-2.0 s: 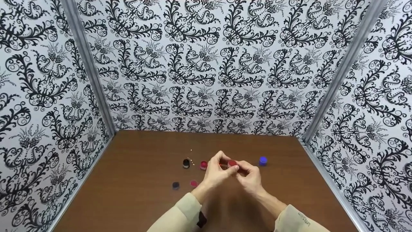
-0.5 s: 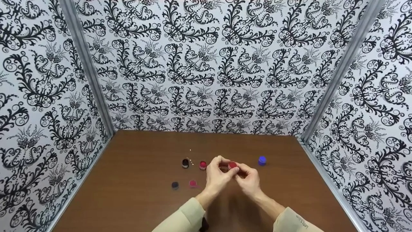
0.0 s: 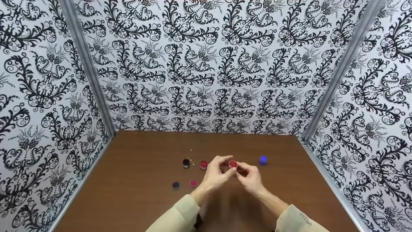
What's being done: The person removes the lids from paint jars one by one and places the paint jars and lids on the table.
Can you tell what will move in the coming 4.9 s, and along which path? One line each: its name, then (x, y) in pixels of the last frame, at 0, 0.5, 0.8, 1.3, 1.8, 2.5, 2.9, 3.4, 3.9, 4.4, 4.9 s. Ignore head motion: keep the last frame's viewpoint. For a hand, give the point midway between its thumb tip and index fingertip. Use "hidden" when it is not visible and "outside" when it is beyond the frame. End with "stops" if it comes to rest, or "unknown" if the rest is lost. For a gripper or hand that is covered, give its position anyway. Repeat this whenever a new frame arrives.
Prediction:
dark red jar lid: (233, 164) (231, 166) (230, 167) (231, 167) (232, 167) (232, 167) (231, 165) (229, 163) (226, 166) (227, 173) (227, 178)
dark red paint jar: (234, 167) (232, 169) (230, 170) (232, 170) (233, 170) (233, 170) (232, 168) (236, 165) (240, 158) stops
left hand: (236, 165) (234, 169) (233, 171) (235, 168) (236, 170) (236, 170) (235, 168) (232, 166) (230, 170) (231, 177) (230, 183)
right hand: (232, 170) (231, 171) (230, 172) (232, 172) (233, 172) (233, 172) (234, 172) (236, 167) (240, 160) (240, 160) (238, 163)

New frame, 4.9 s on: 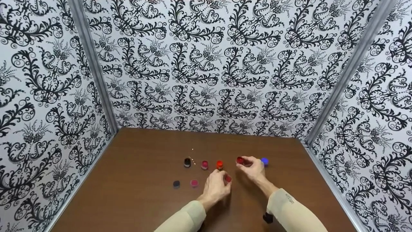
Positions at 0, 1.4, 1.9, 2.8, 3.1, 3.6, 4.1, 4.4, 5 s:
left hand: (231, 184) (229, 189) (231, 190) (232, 185) (233, 184) (239, 184) (243, 184) stops
right hand: (240, 164) (237, 169) (237, 169) (245, 165) (256, 162) (267, 164) (268, 165) (266, 166) (265, 163)

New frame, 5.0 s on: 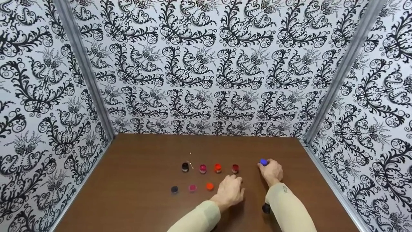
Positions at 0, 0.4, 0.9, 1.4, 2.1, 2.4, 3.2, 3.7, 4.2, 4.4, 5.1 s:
blue jar lid: (263, 161) (263, 162) (260, 163) (256, 163) (251, 162) (245, 162) (236, 167) (230, 168) (229, 169) stops
blue paint jar: (263, 164) (263, 165) (261, 166) (258, 166) (252, 164) (246, 165) (237, 169) (231, 170) (230, 171) stops
left hand: (243, 189) (241, 188) (243, 185) (242, 176) (240, 170) (238, 169) (235, 171) (234, 170) (233, 172) stops
right hand: (264, 165) (264, 166) (261, 166) (256, 166) (251, 166) (245, 167) (236, 172) (231, 172) (229, 174) stops

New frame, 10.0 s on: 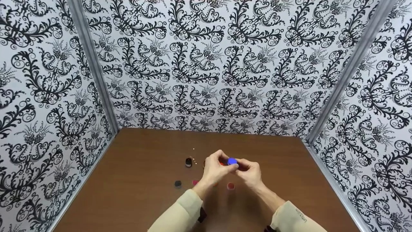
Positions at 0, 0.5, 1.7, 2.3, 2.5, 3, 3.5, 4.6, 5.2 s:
blue paint jar: (233, 164) (234, 165) (232, 168) (234, 167) (234, 167) (233, 166) (234, 168) (238, 167) (247, 162)
right hand: (233, 167) (233, 168) (231, 171) (233, 169) (233, 169) (232, 170) (234, 170) (237, 170) (247, 165)

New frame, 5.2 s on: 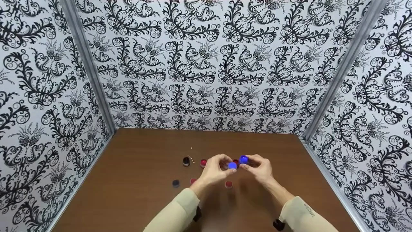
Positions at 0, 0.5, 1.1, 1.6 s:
blue jar lid: (232, 166) (235, 170) (240, 177) (244, 182)
blue paint jar: (244, 160) (251, 160) (255, 159) (255, 161)
left hand: (235, 169) (238, 174) (242, 180) (243, 186)
right hand: (244, 163) (251, 162) (255, 162) (256, 164)

